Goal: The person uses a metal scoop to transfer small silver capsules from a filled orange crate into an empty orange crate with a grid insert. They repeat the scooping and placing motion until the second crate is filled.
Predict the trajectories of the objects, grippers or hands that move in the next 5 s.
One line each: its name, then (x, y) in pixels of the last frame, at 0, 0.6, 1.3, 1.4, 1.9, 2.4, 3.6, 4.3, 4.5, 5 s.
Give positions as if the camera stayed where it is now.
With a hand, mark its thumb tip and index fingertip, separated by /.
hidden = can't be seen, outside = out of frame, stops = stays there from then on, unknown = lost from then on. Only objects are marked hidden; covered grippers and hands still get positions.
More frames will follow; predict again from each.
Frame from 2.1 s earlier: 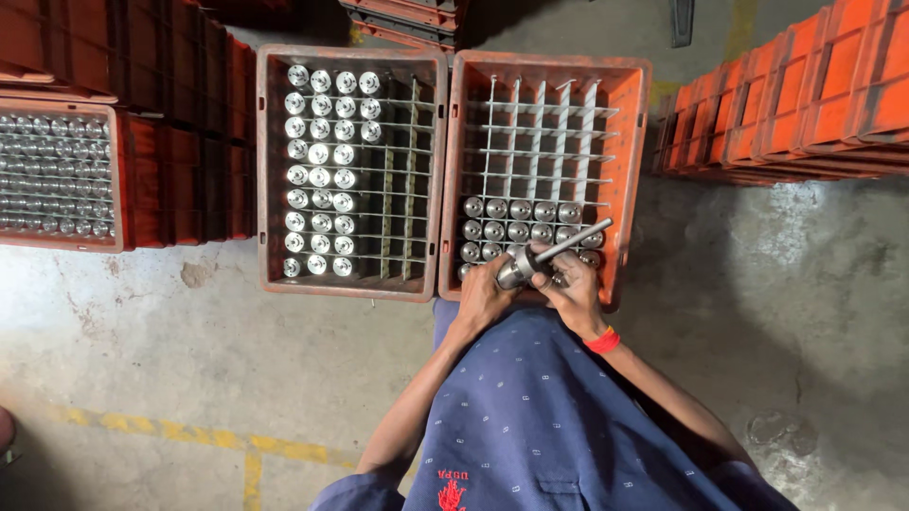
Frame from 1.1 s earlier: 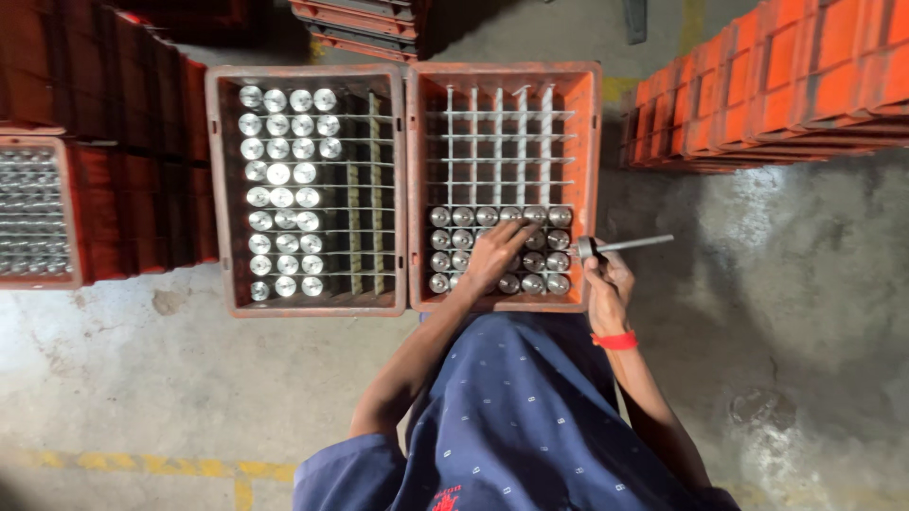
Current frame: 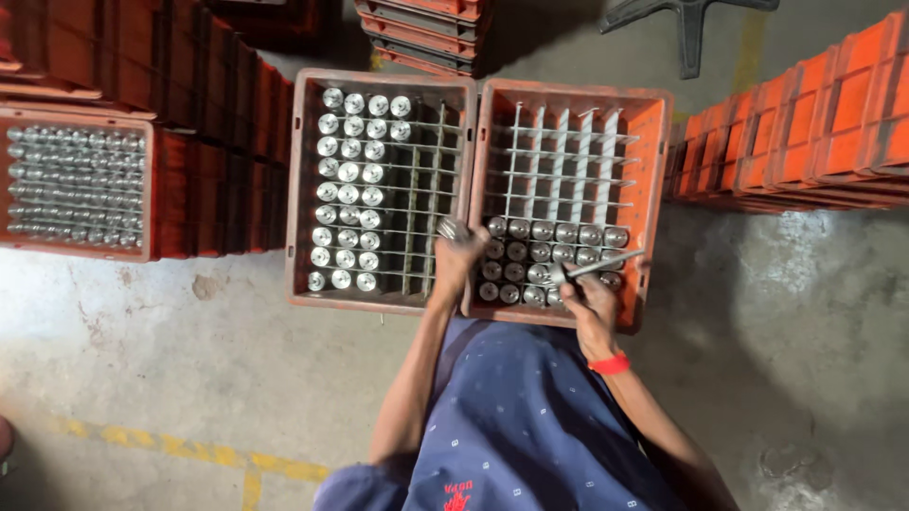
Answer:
metal pin tool with long handle: (591, 267) (576, 283) (650, 263) (644, 270) (624, 287) (584, 254) (629, 269) (632, 287) (630, 291) (585, 252)
silver capsule: (453, 231) (536, 303) (496, 204) stops
silver capsule: (401, 131) (401, 131) (401, 131) (401, 131) (402, 130) (503, 263) (524, 209) stops
silver capsule: (401, 106) (401, 106) (401, 106) (401, 106) (401, 106) (401, 106) (401, 106) (403, 105) (399, 111) (512, 276)
left hand: (488, 233)/(475, 237) (542, 318)/(535, 291) (476, 223)/(496, 192) (463, 212)/(480, 186) (426, 128)/(399, 108) (511, 273)/(506, 245) (496, 216)/(512, 192) (420, 109)/(397, 81) (425, 117)/(389, 92) (518, 290)/(512, 265)
right hand: (557, 284)/(563, 259) (555, 311)/(553, 279) (611, 276)/(618, 253) (606, 281)/(612, 259) (587, 297)/(599, 273) (553, 282)/(557, 249) (592, 277)/(599, 250) (595, 294)/(603, 272) (597, 298)/(604, 274) (558, 280)/(558, 253)

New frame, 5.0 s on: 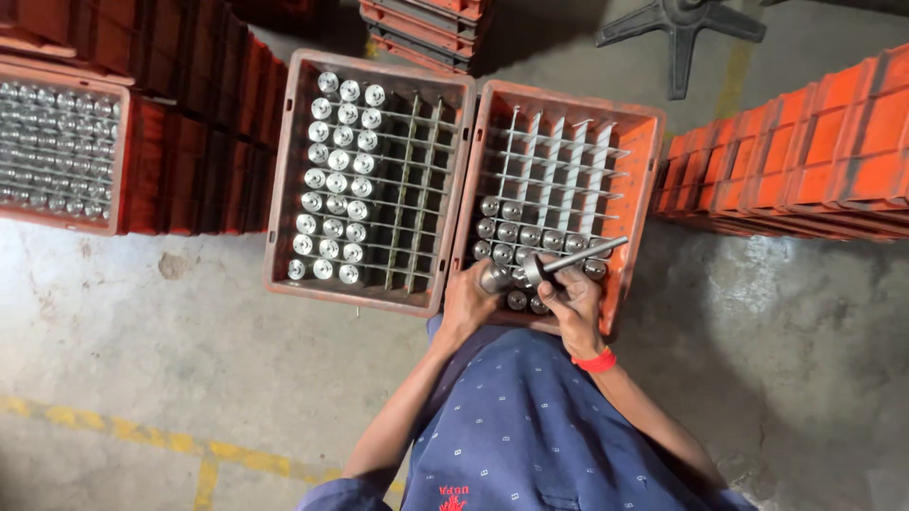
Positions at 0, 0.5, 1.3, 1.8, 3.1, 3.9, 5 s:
metal pin tool with long handle: (568, 260) (576, 275) (618, 277) (565, 271) (649, 272) (570, 271) (655, 272)
silver capsule: (496, 278) (530, 304) (534, 214) stops
silver capsule: (348, 274) (348, 274) (348, 263) (347, 256) (555, 219) stops
silver capsule: (352, 253) (352, 253) (352, 253) (352, 253) (352, 253) (339, 278) (561, 259)
left hand: (499, 293)/(495, 267) (544, 321)/(533, 295) (397, 263)/(386, 236) (345, 267)/(322, 246) (527, 234)/(561, 206) (355, 285)/(334, 268) (558, 271)/(548, 239)
right hand: (539, 286)/(541, 259) (551, 302)/(544, 273) (583, 289)/(589, 266) (536, 290)/(537, 267) (616, 277)/(622, 253) (541, 288)/(541, 268) (625, 271)/(626, 253)

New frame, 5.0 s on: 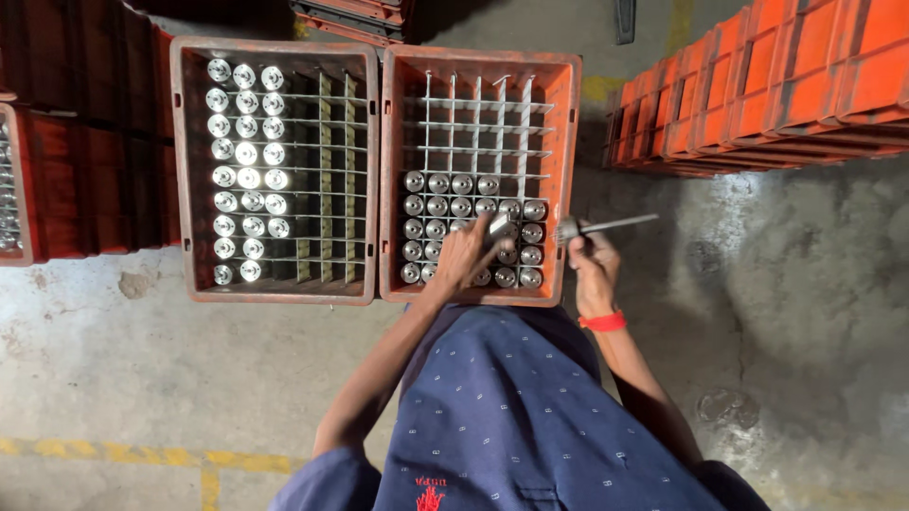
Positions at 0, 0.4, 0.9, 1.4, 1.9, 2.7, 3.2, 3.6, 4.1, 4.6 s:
metal pin tool with long handle: (599, 227) (593, 237) (543, 228) (512, 240) (526, 255) (643, 235) (612, 236) (504, 302) (525, 252) (516, 256)
silver capsule: (501, 227) (512, 186) stops
silver capsule: (278, 227) (278, 227) (288, 227) (290, 240) (468, 280) (524, 196) (537, 187) stops
left hand: (508, 239)/(494, 207) (482, 217)/(491, 192) (311, 227)/(283, 205) (350, 230)/(331, 227) (483, 293)/(475, 265) (503, 213)/(524, 172) (457, 267)/(440, 254) (442, 292)/(439, 251) (311, 209)/(278, 183) (312, 225)/(285, 210)
right hand: (569, 230)/(570, 212) (563, 243)/(563, 228) (516, 243)/(518, 221) (487, 263)/(487, 240) (501, 283)/(501, 251) (613, 238)/(617, 218) (622, 248)/(590, 240) (504, 320)/(492, 294) (519, 263)/(497, 240) (493, 272)/(487, 248)

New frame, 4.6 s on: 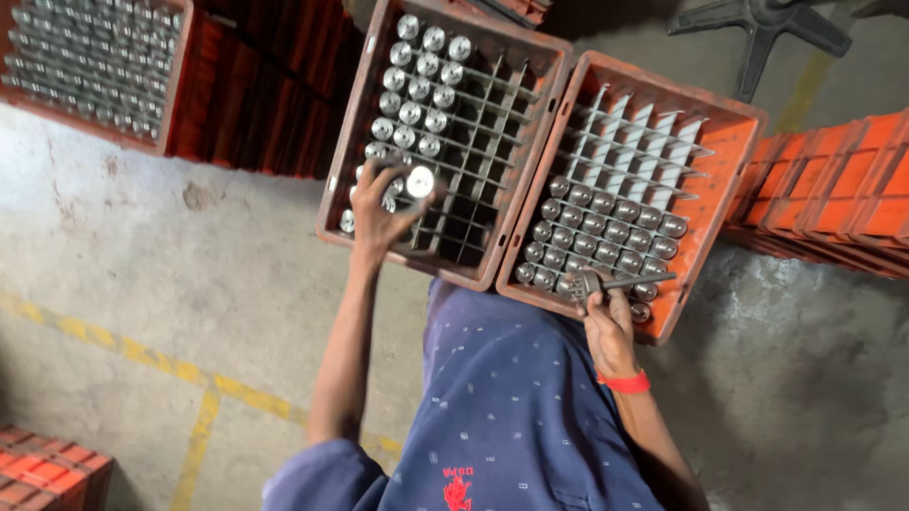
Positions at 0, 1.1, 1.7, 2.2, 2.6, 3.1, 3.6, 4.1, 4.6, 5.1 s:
metal pin tool with long handle: (618, 284) (652, 289) (689, 297) (643, 282) (629, 289) (626, 279) (693, 305) (669, 305) (654, 299) (625, 279)
silver capsule: (419, 183) (594, 297) (565, 163) stops
silver capsule: (429, 145) (429, 145) (429, 145) (427, 144) (433, 164) (565, 294) (579, 269) (573, 137) stops
silver capsule: (435, 121) (435, 121) (435, 121) (435, 121) (435, 121) (435, 121) (435, 121) (435, 121) (436, 120) (501, 203)
left hand: (431, 196)/(412, 174) (593, 320)/(584, 283) (523, 190)/(545, 165) (440, 143)/(420, 116) (426, 172)/(404, 151) (563, 309)/(555, 288) (580, 282)/(581, 239) (547, 151)/(586, 122) (451, 122)/(425, 90) (528, 217)/(507, 220)
right hand: (592, 293)/(587, 267) (619, 308)/(630, 279) (648, 305)/(661, 282) (609, 289)/(620, 268) (593, 297)/(604, 275) (592, 302)/(600, 274) (648, 310)/(661, 291) (632, 309)/(639, 290) (620, 307)/(635, 283) (589, 295)/(598, 269)

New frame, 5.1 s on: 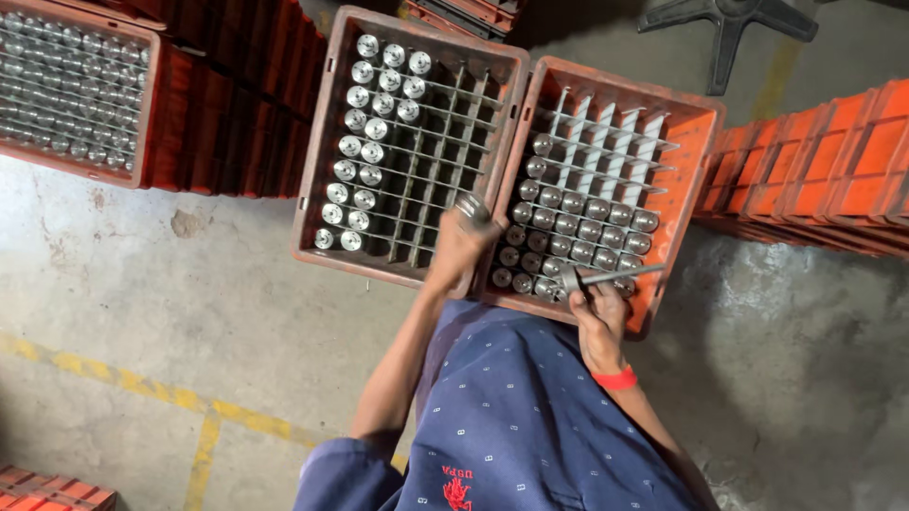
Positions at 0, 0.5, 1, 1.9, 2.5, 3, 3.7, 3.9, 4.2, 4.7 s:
metal pin tool with long handle: (605, 277) (598, 296) (691, 283) (638, 295) (583, 267) (577, 275) (655, 279) (645, 294) (633, 296) (611, 288)
silver capsule: (473, 212) (547, 305) (549, 132) (547, 120) stops
silver capsule: (408, 111) (408, 111) (408, 111) (407, 112) (484, 245) (533, 294) (554, 95) stops
silver capsule: (413, 87) (413, 87) (413, 87) (413, 87) (413, 87) (413, 87) (413, 87) (413, 87) (414, 90) (422, 154)
left hand: (504, 222)/(485, 227) (549, 320)/(550, 292) (546, 140)/(546, 97) (427, 116)/(404, 87) (499, 251)/(489, 244) (540, 313)/(535, 283) (525, 130)/(546, 96) (450, 121)/(439, 89) (429, 94)/(411, 59) (456, 155)/(449, 152)
right hand: (571, 296)/(578, 269) (564, 320)/(572, 289) (646, 279)/(662, 259) (601, 299)/(617, 278) (552, 285)/(560, 261) (548, 302)/(553, 276) (617, 274)/(625, 259) (626, 291)/(631, 273) (604, 296)/(609, 276) (577, 290)/(584, 269)

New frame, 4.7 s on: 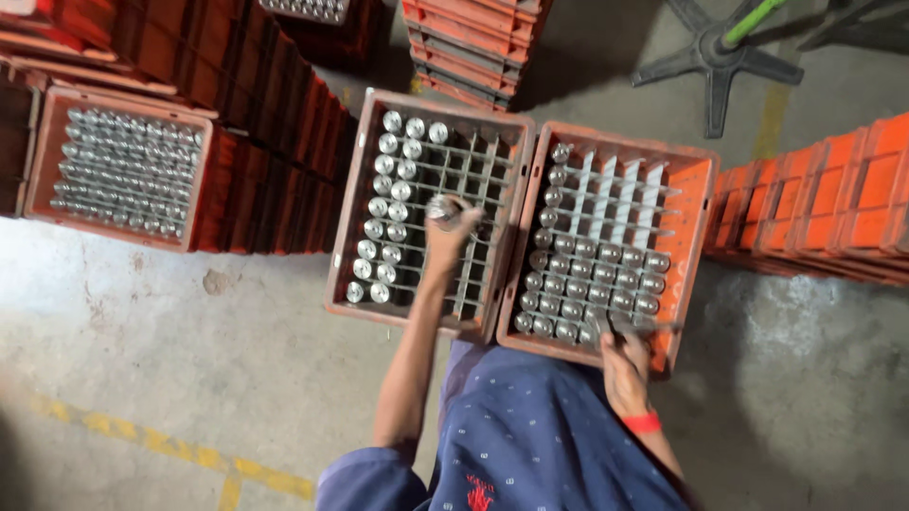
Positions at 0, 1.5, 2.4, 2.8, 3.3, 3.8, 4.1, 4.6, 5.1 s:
metal pin tool with long handle: (631, 328) (677, 342) (648, 332) (606, 310) (648, 312) (687, 326) (671, 328) stops
silver capsule: (445, 212) (564, 226) stops
silver capsule: (438, 132) (438, 132) (494, 244) (549, 329) (570, 326) (582, 189) (588, 204) stops
left hand: (474, 210)/(467, 207) (472, 212)/(477, 176) (523, 243)/(510, 249) (543, 341)/(543, 315) (576, 337)/(555, 305) (566, 196)/(584, 162) (537, 228)/(553, 191) (556, 157)/(540, 148) (410, 287)/(394, 268)
right hand: (598, 332)/(602, 310) (641, 334)/(650, 316) (607, 335)/(616, 315) (573, 337)/(580, 309) (616, 328)/(623, 305) (650, 323)/(661, 304) (632, 324)/(639, 310) stops

